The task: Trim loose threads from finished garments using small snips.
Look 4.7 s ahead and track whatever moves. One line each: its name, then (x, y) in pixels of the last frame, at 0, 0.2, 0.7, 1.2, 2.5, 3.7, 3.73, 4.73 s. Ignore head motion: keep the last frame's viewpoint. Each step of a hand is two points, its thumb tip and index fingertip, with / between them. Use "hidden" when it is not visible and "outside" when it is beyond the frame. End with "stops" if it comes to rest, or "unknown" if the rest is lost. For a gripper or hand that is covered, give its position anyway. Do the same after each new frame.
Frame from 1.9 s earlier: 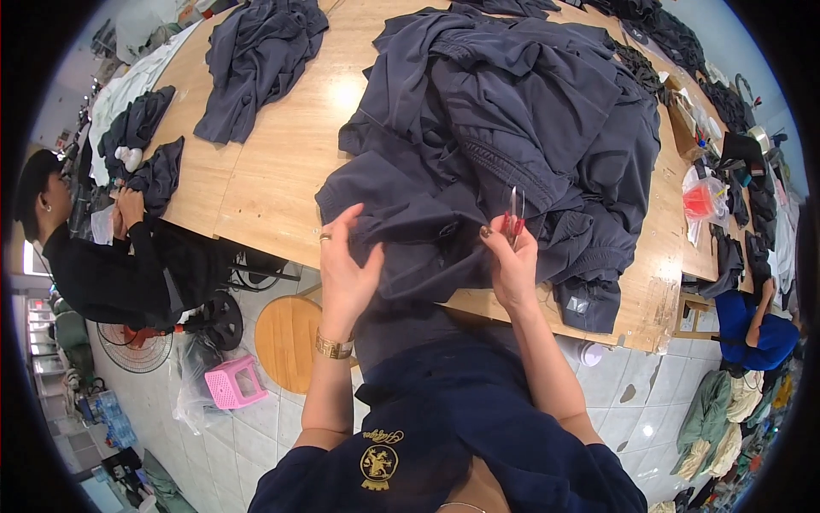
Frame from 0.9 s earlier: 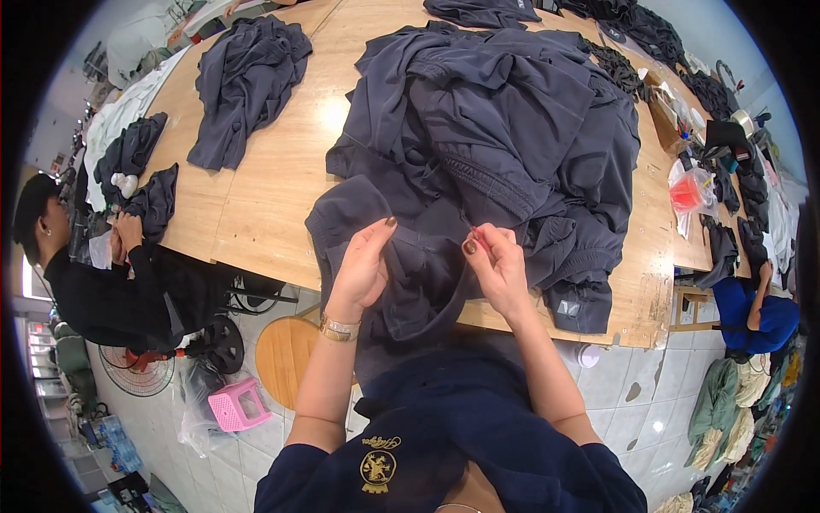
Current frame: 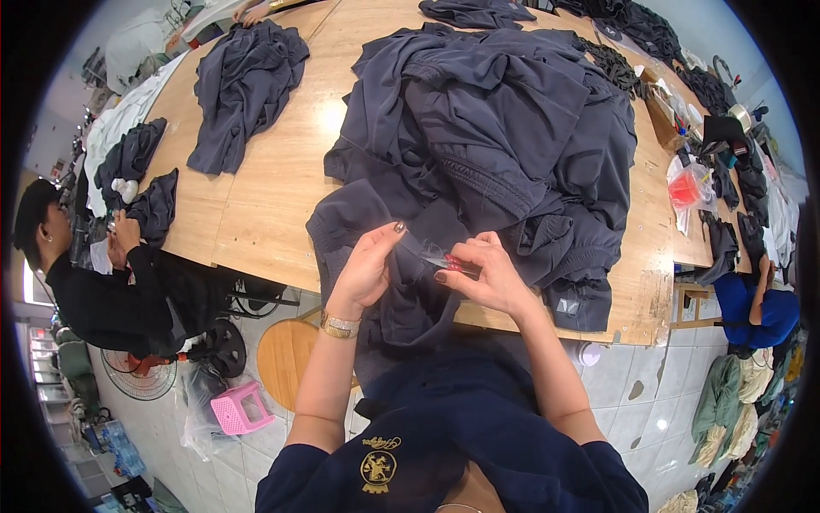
red-handled thread snips: (450, 263) (451, 262) (456, 266) (467, 245) (461, 255) (479, 212) (480, 211) (510, 225)
right hand: (439, 281)/(460, 271) (439, 280)/(459, 270) (445, 282)/(467, 270) (450, 259)/(463, 253) (442, 264)/(469, 270) (453, 231)/(468, 231) (452, 230)/(469, 229) (467, 234)/(489, 238)

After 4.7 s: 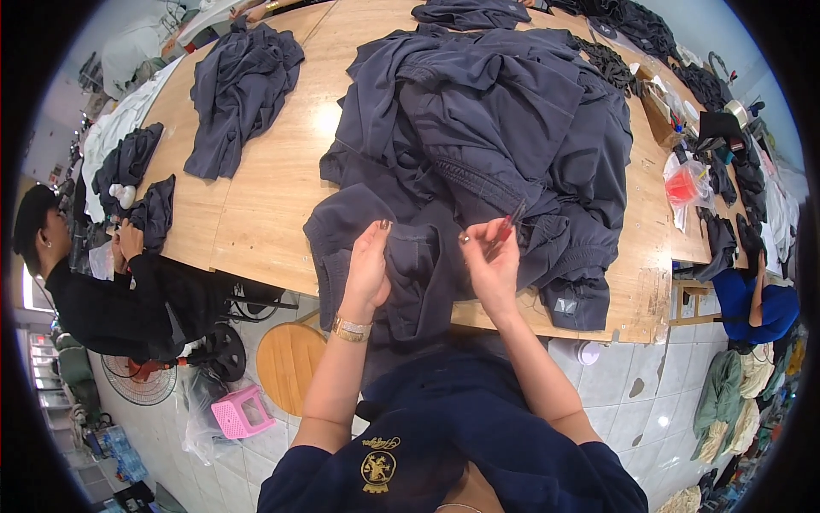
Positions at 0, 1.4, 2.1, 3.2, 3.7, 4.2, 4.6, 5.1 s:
red-handled thread snips: (506, 226) (446, 261) (444, 259) (447, 261) (449, 261) (454, 258) (455, 260) (471, 237)
left hand: (385, 221)/(396, 225) (409, 242)/(406, 232) (407, 241)/(404, 230) (412, 235)/(399, 226) stops
right hand: (464, 236)/(486, 240) (435, 270)/(458, 269) (434, 270)/(457, 270) (438, 272)/(463, 269) (438, 275)/(464, 270) (442, 268)/(467, 269) (445, 272)/(470, 268) (451, 250)/(470, 250)

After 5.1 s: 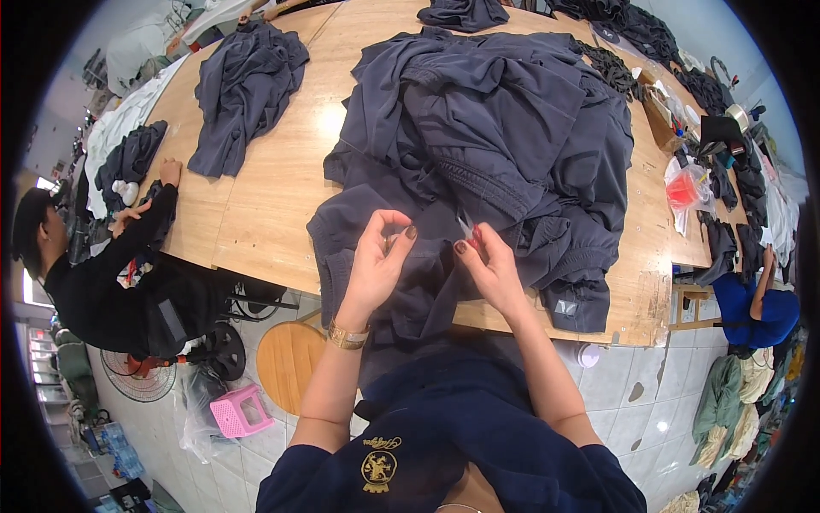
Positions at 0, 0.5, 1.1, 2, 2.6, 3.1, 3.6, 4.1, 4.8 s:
red-handled thread snips: (471, 237) (450, 271) (461, 264) (474, 267) (452, 271) (450, 274) (454, 275) (456, 270) (449, 273)
dark gray shorts: (402, 271) (376, 256) stops
left hand: (415, 235)/(408, 227) (408, 243)/(435, 256) (409, 262)/(420, 249) (407, 262)/(420, 258) (406, 265)/(417, 257) (405, 265)/(416, 257) (395, 260)/(408, 256) (393, 261)/(407, 256) (389, 265)/(402, 259)
right hand: (452, 250)/(471, 250) (453, 264)/(456, 254) (451, 274)/(472, 278) (458, 272)/(471, 278) (438, 280)/(464, 282) (436, 284)/(463, 284) (440, 284)/(463, 283) (441, 279)/(465, 283) (435, 283)/(459, 283)

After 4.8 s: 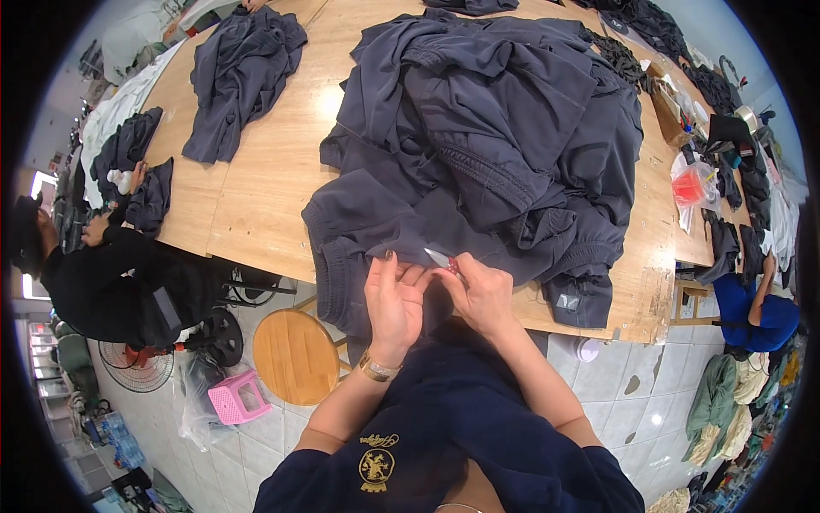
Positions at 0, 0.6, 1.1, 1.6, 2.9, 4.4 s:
red-handled thread snips: (450, 264) (460, 236) (465, 247) (449, 263) (513, 232) (518, 235)
dark gray shorts: (379, 244) (383, 246) (382, 246) (381, 245) (399, 252) (408, 255)
left hand: (387, 255)/(401, 248) (398, 260)/(410, 248) (394, 258)/(406, 247) (389, 258)/(403, 251) (338, 179)/(330, 170) (461, 306)/(444, 295)
right hand: (435, 274)/(460, 275) (445, 245)/(445, 249) (449, 254)/(458, 261) (435, 271)/(456, 274) (484, 250)/(510, 241) (497, 250)/(512, 241)

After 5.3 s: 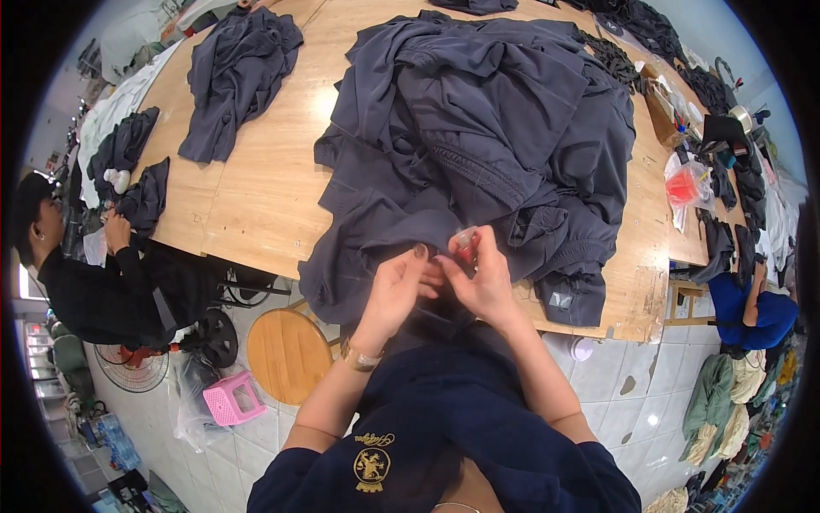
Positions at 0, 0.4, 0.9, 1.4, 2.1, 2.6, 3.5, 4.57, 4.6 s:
red-handled thread snips: (466, 250) (482, 275) (469, 254) (456, 257) (453, 257) (467, 249) (434, 268) (454, 256) (454, 256)
left hand: (430, 256)/(439, 263) (401, 227)/(419, 227) (390, 228)/(420, 226) (392, 233)/(423, 232) (392, 233)/(423, 234) (387, 231)/(416, 227) (392, 240)/(410, 257) (379, 236)/(405, 233) (378, 236)/(406, 233)
right hand: (445, 260)/(464, 243) (455, 276)/(473, 270) (459, 265)/(476, 267) (451, 268)/(469, 265) (452, 270)/(470, 267) (452, 260)/(473, 258) (454, 262)/(445, 241) (440, 265)/(464, 266) (440, 265)/(464, 265)

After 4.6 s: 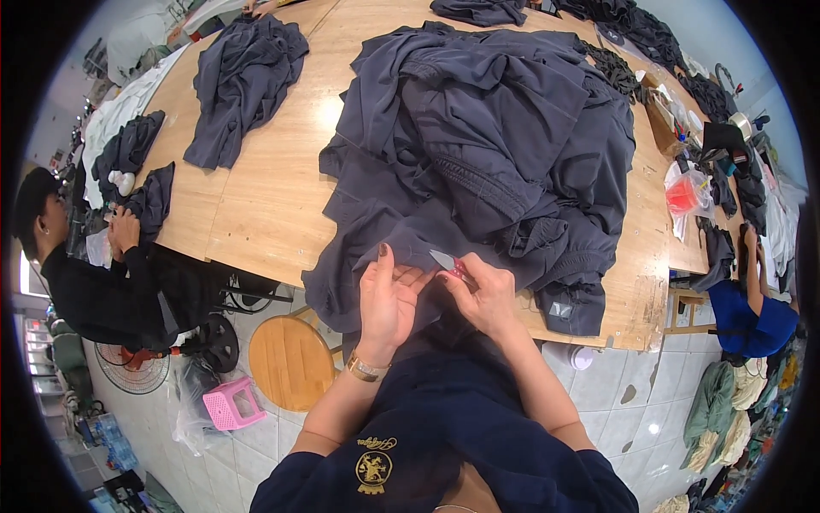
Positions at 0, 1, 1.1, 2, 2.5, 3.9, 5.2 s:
red-handled thread snips: (455, 267) (453, 266) (452, 266) (457, 254) (471, 243) (451, 265) (481, 267)
left hand: (381, 247)/(408, 244) (379, 249)/(409, 246) (380, 250)/(410, 247) (394, 255)/(425, 249) (391, 252)/(423, 250) stops
right hand: (441, 276)/(464, 276) (439, 276)/(462, 275) (438, 276)/(461, 276) (449, 255)/(454, 247) (460, 246)/(465, 245) (436, 278)/(462, 273) (451, 262)/(462, 247)

